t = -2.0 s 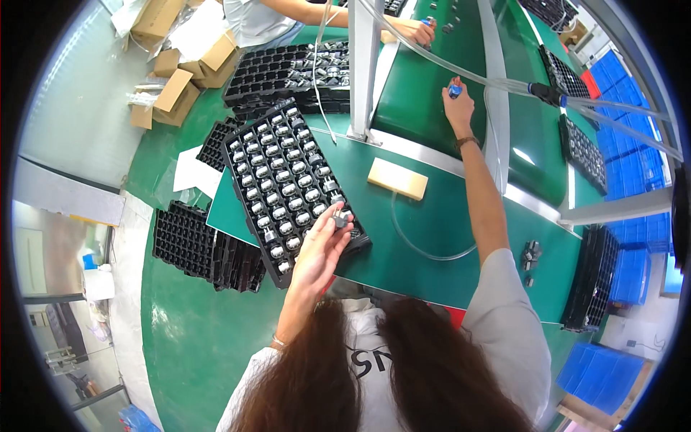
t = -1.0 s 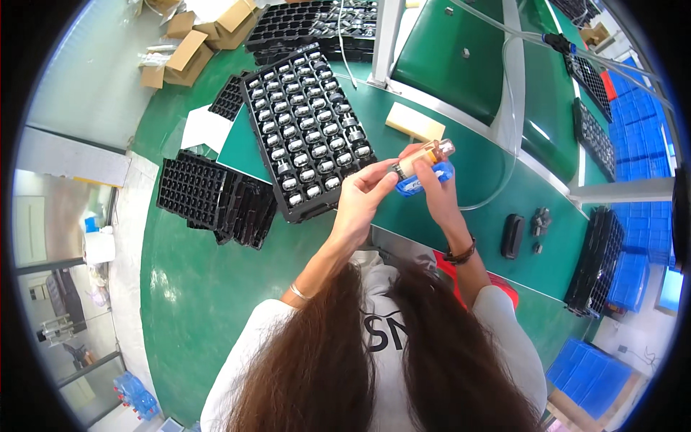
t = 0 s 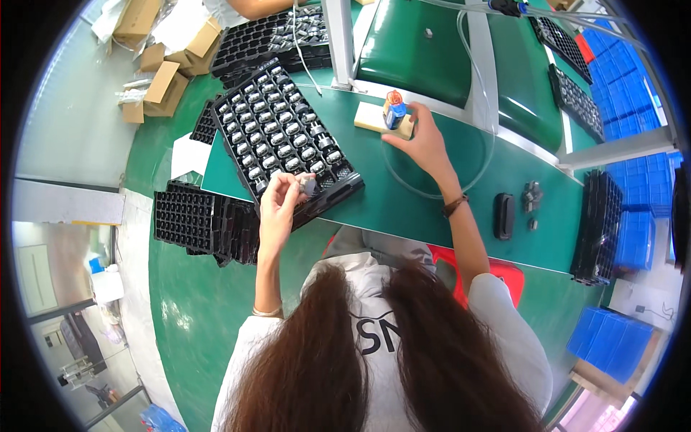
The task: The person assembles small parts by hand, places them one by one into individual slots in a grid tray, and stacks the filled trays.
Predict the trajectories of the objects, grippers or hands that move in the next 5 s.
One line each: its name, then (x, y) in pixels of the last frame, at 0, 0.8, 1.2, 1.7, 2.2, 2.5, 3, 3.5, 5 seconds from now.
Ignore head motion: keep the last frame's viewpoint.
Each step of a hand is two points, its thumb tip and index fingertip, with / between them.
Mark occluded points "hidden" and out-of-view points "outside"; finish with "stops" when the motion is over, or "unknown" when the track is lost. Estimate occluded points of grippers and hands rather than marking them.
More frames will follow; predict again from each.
blue and brass clamp tool: (395, 109) (434, 43) (403, 125) (394, 183) (398, 108) (394, 113) (393, 114) (392, 112) (386, 154)
small silver metal part: (308, 185) (332, 156) (355, 160) (367, 194) hidden hidden hidden hidden (422, 40)
small silver metal part: (290, 205) (290, 205) (290, 205) (290, 205) (289, 205) (288, 205) (293, 203) (291, 199) (358, 167)
left hand: (297, 183)/(300, 185) (324, 158)/(333, 146) (353, 168)/(353, 155) (371, 200)/(371, 186) (302, 199)/(298, 190) (295, 211)/(292, 198) (287, 210)/(285, 202) (285, 206)/(282, 202) (359, 174)/(360, 160)
right hand: (387, 137)/(409, 107) (424, 42)/(436, 40) (395, 115)/(385, 107) (380, 187)/(375, 176) (384, 111)/(393, 102) (381, 128)/(404, 106) (382, 132)/(404, 110) (382, 120)/(395, 108) (377, 151)/(367, 147)

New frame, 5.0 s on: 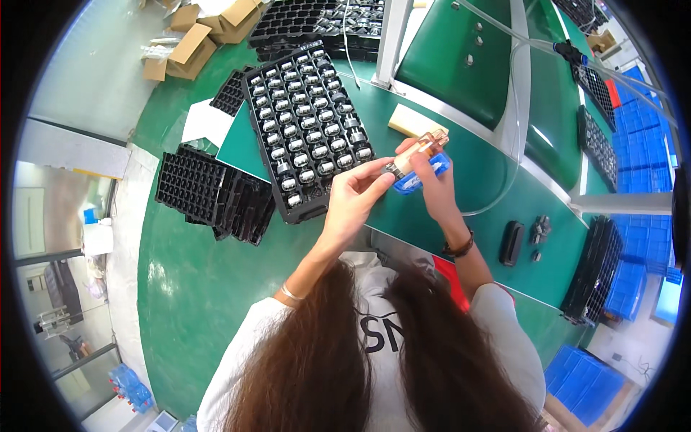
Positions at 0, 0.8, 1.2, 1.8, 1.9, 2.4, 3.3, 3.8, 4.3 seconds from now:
blue and brass clamp tool: (421, 161) (429, 117) (430, 117) (478, 64) (476, 62) (443, 151) (436, 118) (428, 121) (426, 122)
small silver metal part: (393, 170) hidden hidden (482, 48) stops
small silver metal part: (294, 200) (290, 204) (296, 189) (383, 146) (389, 143) (413, 156) hidden hidden hidden
small silver metal part: (364, 152) (364, 152) (364, 152) (364, 152) (364, 152) (364, 152) (363, 159) (361, 141) (375, 163)
left hand: (390, 176)/(392, 161) (292, 207)/(291, 199) (286, 182)/(290, 182) (371, 143)/(381, 136) (380, 142)/(388, 134) (407, 161)/(411, 149) (368, 161)/(364, 152) (362, 145)/(363, 143) (367, 154)/(381, 152)
right hand: (414, 156)/(402, 150) (415, 126)/(436, 112) (426, 140)/(450, 120) (465, 57)/(476, 61) (465, 57)/(475, 61) (440, 139)/(430, 136) (421, 117)/(431, 113) (427, 152)/(449, 131) (415, 126)/(429, 117)

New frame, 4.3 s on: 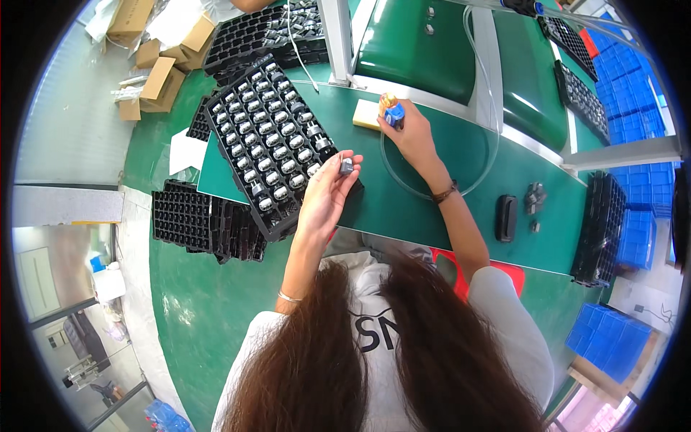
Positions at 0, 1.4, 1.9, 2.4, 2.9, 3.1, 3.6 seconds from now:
blue and brass clamp tool: (392, 112) (433, 84) (401, 164) (398, 107) (395, 111) (393, 107) (439, 37)
small silver metal part: (347, 165) (361, 146) (371, 172) hidden hidden hidden (391, 5)
small silver metal part: (314, 168) (314, 168) (314, 168) (313, 173) (312, 163) (319, 161) (341, 150)
left hand: (334, 159)/(349, 154) (357, 149)/(364, 137) (375, 176)/(375, 162) (320, 173)/(317, 168) (298, 159)/(306, 157) (302, 158)/(318, 152) (327, 149)/(338, 141)
right hand: (381, 119)/(394, 106) (426, 74)/(423, 70) (388, 163)/(384, 151) (378, 118)/(396, 102) (386, 134)/(410, 108) (375, 119)/(395, 98) (424, 38)/(438, 36)

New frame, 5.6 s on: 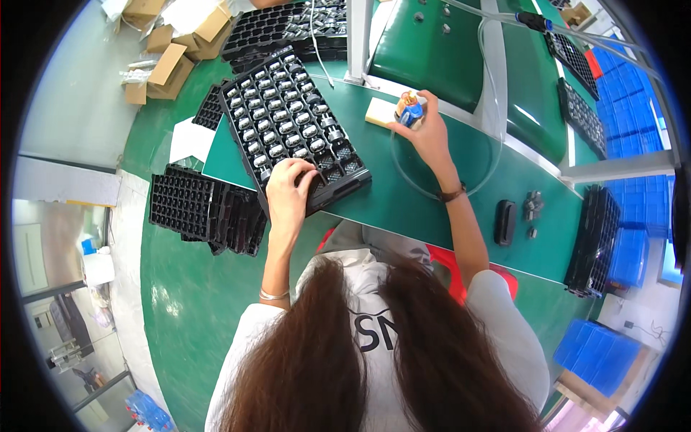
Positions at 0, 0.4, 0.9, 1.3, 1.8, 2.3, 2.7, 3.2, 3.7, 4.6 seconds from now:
blue and brass clamp tool: (410, 110) (408, 110) (454, 49) (451, 67) (416, 161) (415, 140) (409, 108) (408, 110) (451, 52) (419, 166)
small silver metal part: (304, 175) (317, 163) (348, 155) (373, 140) (389, 167) hidden hidden hidden (446, 41) (446, 41)
small silver metal part: (290, 178) (290, 178) (290, 178) (290, 178) (290, 178) (290, 178) (286, 181) (315, 160) (368, 150) (388, 173)
left hand: (312, 172)/(309, 169) (303, 155)/(314, 155) (333, 150)/(347, 141) (363, 140)/(372, 131) (385, 173)/(386, 159) (345, 176)/(335, 156) (291, 184)/(287, 179) (300, 152)/(315, 148) (357, 149)/(368, 142) (389, 180)/(387, 163)
right hand: (397, 120)/(418, 102) (400, 125)/(423, 105) (438, 45)/(449, 46) (441, 60)/(440, 60) (407, 156)/(400, 147) (404, 135)/(403, 132) (396, 120)/(419, 100) (395, 118)/(414, 101) (438, 48)/(450, 48) (422, 152)/(404, 150)

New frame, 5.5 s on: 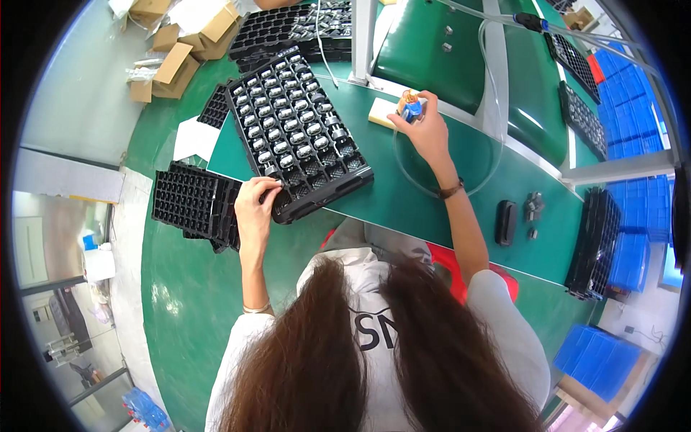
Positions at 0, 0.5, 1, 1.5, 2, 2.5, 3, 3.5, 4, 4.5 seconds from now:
blue and brass clamp tool: (410, 107) (406, 109) (426, 71) (453, 50) (412, 151) (422, 112) (405, 108) (406, 100) (449, 44) (414, 128)
small silver metal part: (275, 186) (284, 169) (327, 152) (361, 133) (381, 160) hidden hidden hidden (441, 35) (441, 35)
small silver metal part: (321, 141) (321, 141) (321, 141) (321, 141) (321, 141) (331, 142) (343, 142) (354, 143) (350, 129) (385, 139)
left hand: (278, 190)/(275, 186) (268, 167)/(280, 163) (312, 153)/(325, 145) (354, 141)/(360, 132) (384, 168)/(384, 153) (353, 144)/(345, 128) (337, 130)/(333, 124) (344, 133)/(351, 133) (337, 128)/(346, 122) (380, 142)/(379, 128)
right hand: (397, 115)/(419, 102) (409, 144)/(427, 123) (411, 71)/(422, 64) (438, 47)/(448, 46) (406, 142)/(390, 141) (411, 105)/(414, 108) (410, 139)/(431, 121) (392, 104)/(407, 91) (435, 45)/(446, 45) (409, 119)/(403, 106)

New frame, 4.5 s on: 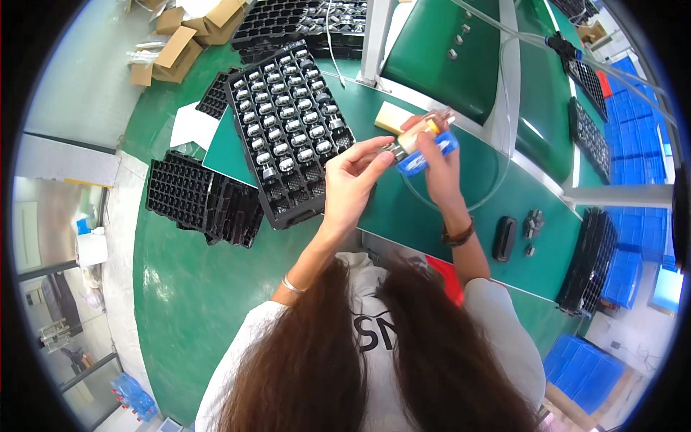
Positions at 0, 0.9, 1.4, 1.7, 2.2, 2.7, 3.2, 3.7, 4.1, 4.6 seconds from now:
blue and brass clamp tool: (425, 144) (423, 115) (418, 118) (417, 114) (419, 119) (417, 119) (418, 116) (458, 48) (465, 53) (466, 52)
small silver metal part: (304, 154) (317, 148) (324, 144) (344, 152) (349, 156) (353, 164) (356, 169) (505, 382) (533, 322) (437, 191)
left hand: (388, 155)/(388, 139) (328, 153)/(325, 144) (314, 143)/(319, 138) (331, 147)/(344, 142) (339, 152)/(350, 145) (343, 160)/(355, 154) (344, 165)/(357, 158) (474, 408)/(500, 414) (471, 357)/(535, 350) (435, 216)/(440, 166)
right hand: (421, 133)/(415, 118) (403, 121)/(422, 108) (410, 143)/(436, 123) (399, 122)/(422, 105) (403, 124)/(421, 113) (400, 127)/(418, 116) (399, 122)/(421, 103) (445, 48)/(458, 47) (449, 49)/(462, 47) (450, 48)/(464, 45)

